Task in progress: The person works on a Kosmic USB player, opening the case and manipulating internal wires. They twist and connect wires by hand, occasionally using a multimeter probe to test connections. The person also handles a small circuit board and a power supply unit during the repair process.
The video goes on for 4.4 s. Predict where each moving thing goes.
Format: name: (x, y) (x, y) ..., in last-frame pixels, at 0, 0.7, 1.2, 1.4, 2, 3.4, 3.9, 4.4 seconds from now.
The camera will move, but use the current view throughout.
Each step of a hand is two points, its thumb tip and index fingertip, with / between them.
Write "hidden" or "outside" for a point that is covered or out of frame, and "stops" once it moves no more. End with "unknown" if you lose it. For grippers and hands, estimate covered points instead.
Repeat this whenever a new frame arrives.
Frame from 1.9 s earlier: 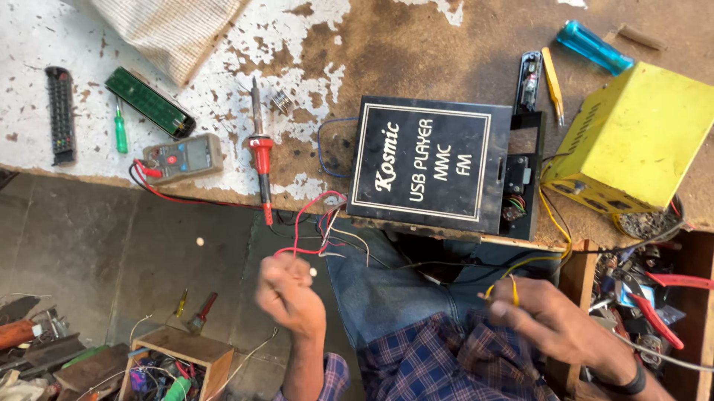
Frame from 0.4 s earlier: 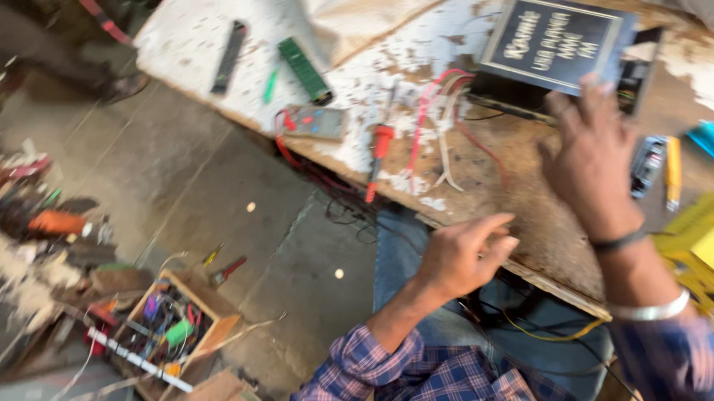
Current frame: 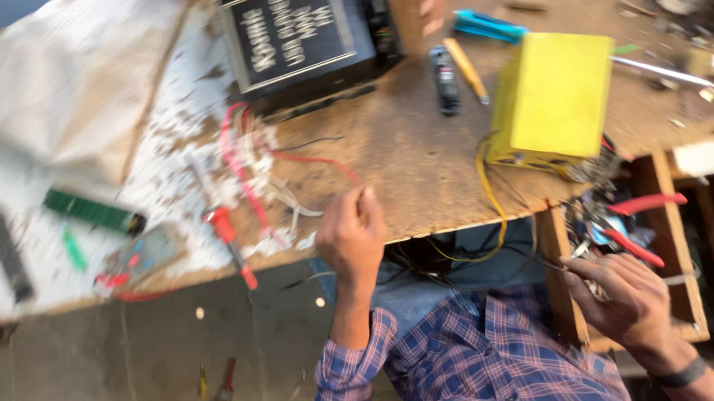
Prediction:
small circuit board with black faceplate: (444, 80) (444, 80) (444, 80) (444, 80) (448, 77) (479, 253) stops
left hand: (371, 190)/(365, 192) (385, 174)/(379, 186) (388, 179)/(380, 197) (391, 184)/(381, 203) (464, 104)/(448, 107) (469, 277)/(460, 261) (488, 275)/(479, 272) (481, 264)/(478, 262)
right hand: (563, 275)/(562, 258) (606, 257)/(612, 249) (606, 286)/(605, 280) (623, 290)/(621, 283) (625, 317)/(625, 309) (499, 290)/(490, 256) (506, 274)/(489, 259) (494, 275)/(487, 255)

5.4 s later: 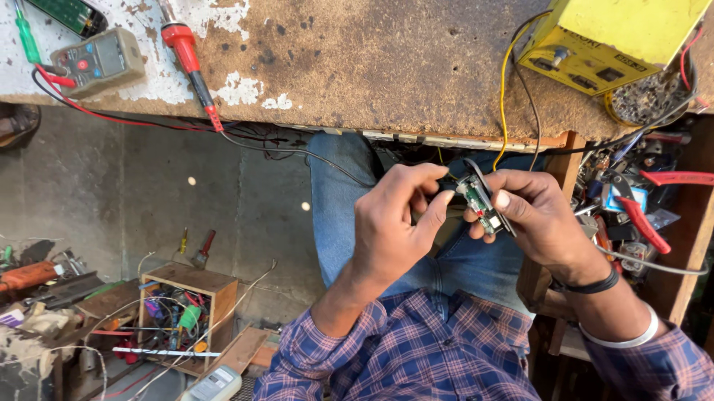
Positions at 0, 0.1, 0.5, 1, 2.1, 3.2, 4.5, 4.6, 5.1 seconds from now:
small circuit board with black faceplate: (482, 199) (485, 203) (487, 206) (486, 212) (484, 193) (483, 191) (504, 167) (508, 173) (531, 156)
small black cylindrical part: hidden hidden hidden hidden hidden hidden (458, 99) (457, 102) (478, 98)
left hand: (447, 192)/(438, 172) (457, 203)/(462, 181) (458, 215)/(461, 203) (453, 206)/(463, 190) (455, 180)/(468, 152) (464, 174)/(457, 162) (445, 106)/(444, 100) (444, 101)/(445, 97) (470, 108)/(459, 82)
right hand: (499, 199)/(475, 194) (499, 199)/(473, 196) (495, 199)/(471, 204) (488, 193)/(469, 211) (487, 181)/(470, 188) (489, 186)/(466, 187) (515, 175)/(493, 169) (525, 169)/(499, 166) (554, 159)/(505, 154)

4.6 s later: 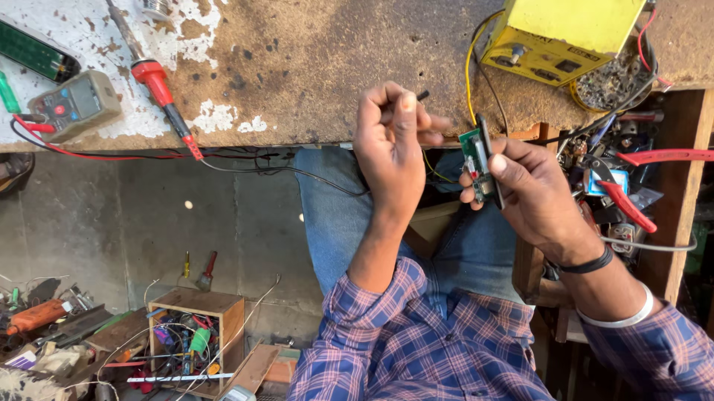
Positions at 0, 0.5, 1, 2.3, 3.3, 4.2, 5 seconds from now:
small circuit board with black faceplate: (480, 163) (499, 145) (494, 154) outside hidden hidden hidden
small black cylindrical part: (422, 97) (443, 91) (459, 143) (429, 154) (460, 182) hidden hidden
left hand: (408, 97)/(410, 93) (436, 102)/(422, 77) (461, 156)/(460, 133) (428, 161)/(426, 148) (456, 193)/(451, 148) (456, 203)/(454, 181) (450, 110)/(443, 72)
right hand: (498, 156)/(474, 155) (525, 143)/(478, 142) (514, 153)/(480, 142) outside (471, 170)/(481, 161) outside (636, 82)/(640, 64)

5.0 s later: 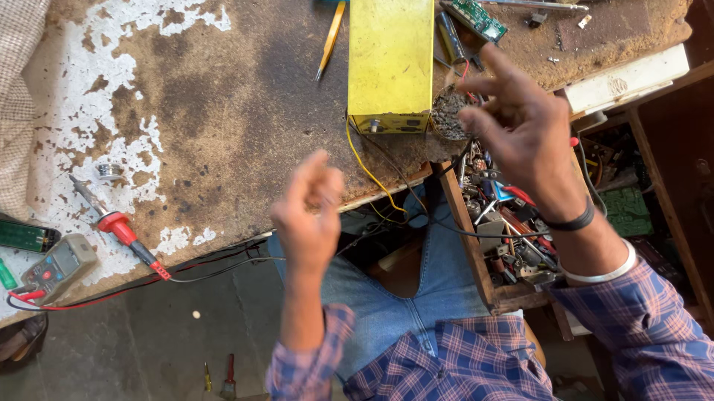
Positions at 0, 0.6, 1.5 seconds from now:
left hand: (340, 179)/(323, 153) (314, 158)/(304, 151) (313, 151)/(307, 142)
right hand: (464, 117)/(459, 103) (488, 94)/(494, 87) unknown

